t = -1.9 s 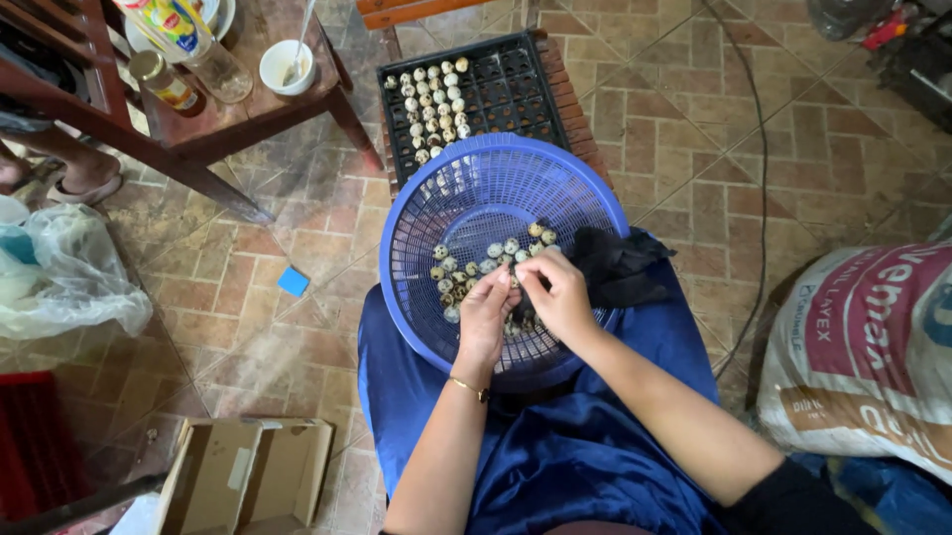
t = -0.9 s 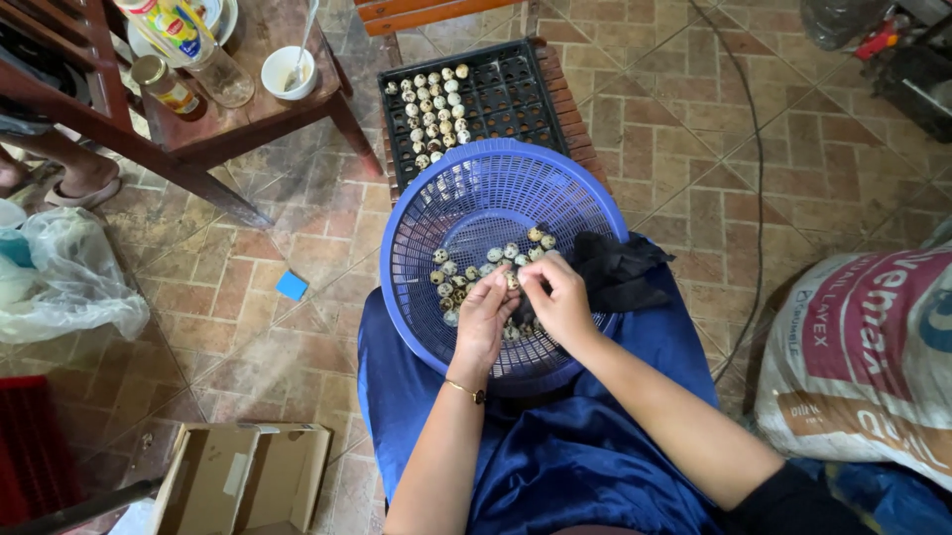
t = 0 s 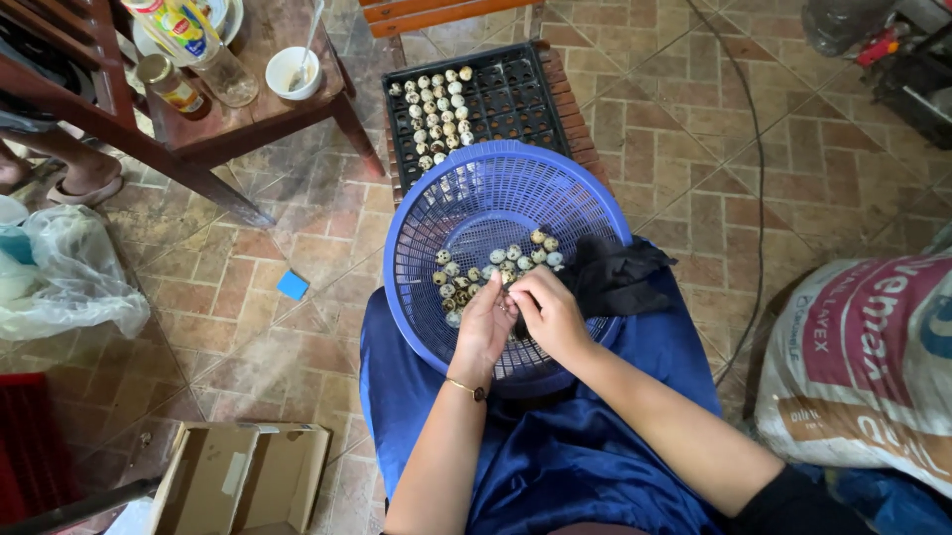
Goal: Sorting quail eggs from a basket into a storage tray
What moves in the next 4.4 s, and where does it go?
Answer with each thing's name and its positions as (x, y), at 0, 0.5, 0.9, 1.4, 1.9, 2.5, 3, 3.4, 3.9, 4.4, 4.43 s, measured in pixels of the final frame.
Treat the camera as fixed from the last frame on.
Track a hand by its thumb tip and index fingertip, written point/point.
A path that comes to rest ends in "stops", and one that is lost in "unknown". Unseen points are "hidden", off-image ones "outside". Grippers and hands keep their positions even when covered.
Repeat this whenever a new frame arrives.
left hand: (495, 272)/(500, 289) (506, 278)/(513, 271) (503, 280)/(510, 272) (512, 283)/(518, 272) (511, 281)/(517, 274) (502, 282)/(510, 270) (510, 282)/(518, 274) stops
right hand: (511, 290)/(509, 292) (516, 284)/(514, 285) (515, 282)/(510, 283) (526, 273)/(523, 274) (522, 275)/(520, 276) (514, 284)/(509, 289) (522, 278)/(518, 278) (523, 272)/(521, 278) (527, 272)/(525, 273) (521, 274)/(518, 273) (520, 276)/(517, 276)

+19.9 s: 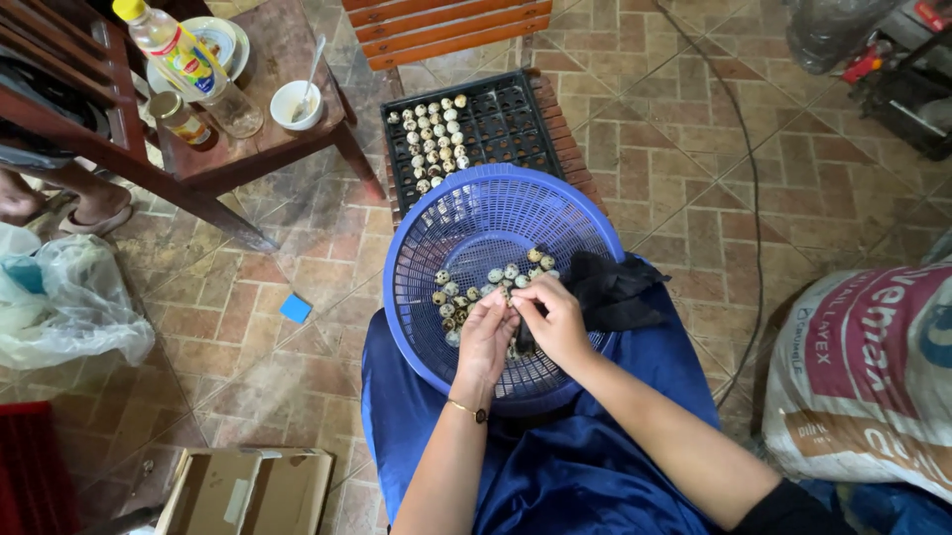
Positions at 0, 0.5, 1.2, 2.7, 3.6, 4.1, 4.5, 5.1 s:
speckled quail egg: (507, 297) (516, 304) (518, 306) (514, 306) (528, 311) (514, 304) stops
black cloth: (611, 293) (614, 294) (613, 292) (611, 291) (615, 289) (593, 292) (602, 288) (606, 271)
left hand: (502, 297)/(506, 289) (510, 300)/(514, 296) (512, 298)/(516, 301) (509, 298)/(515, 299) (519, 306)/(527, 298) (503, 299)/(517, 296) (498, 295)/(510, 293) (501, 296)/(511, 287)
right hand: (514, 297)/(511, 294) (517, 287)/(516, 287) (523, 294)/(518, 295) (516, 296)/(512, 299) (531, 284)/(525, 280) (550, 297)/(557, 304) (518, 331)/(540, 313) (599, 254)/(604, 254)

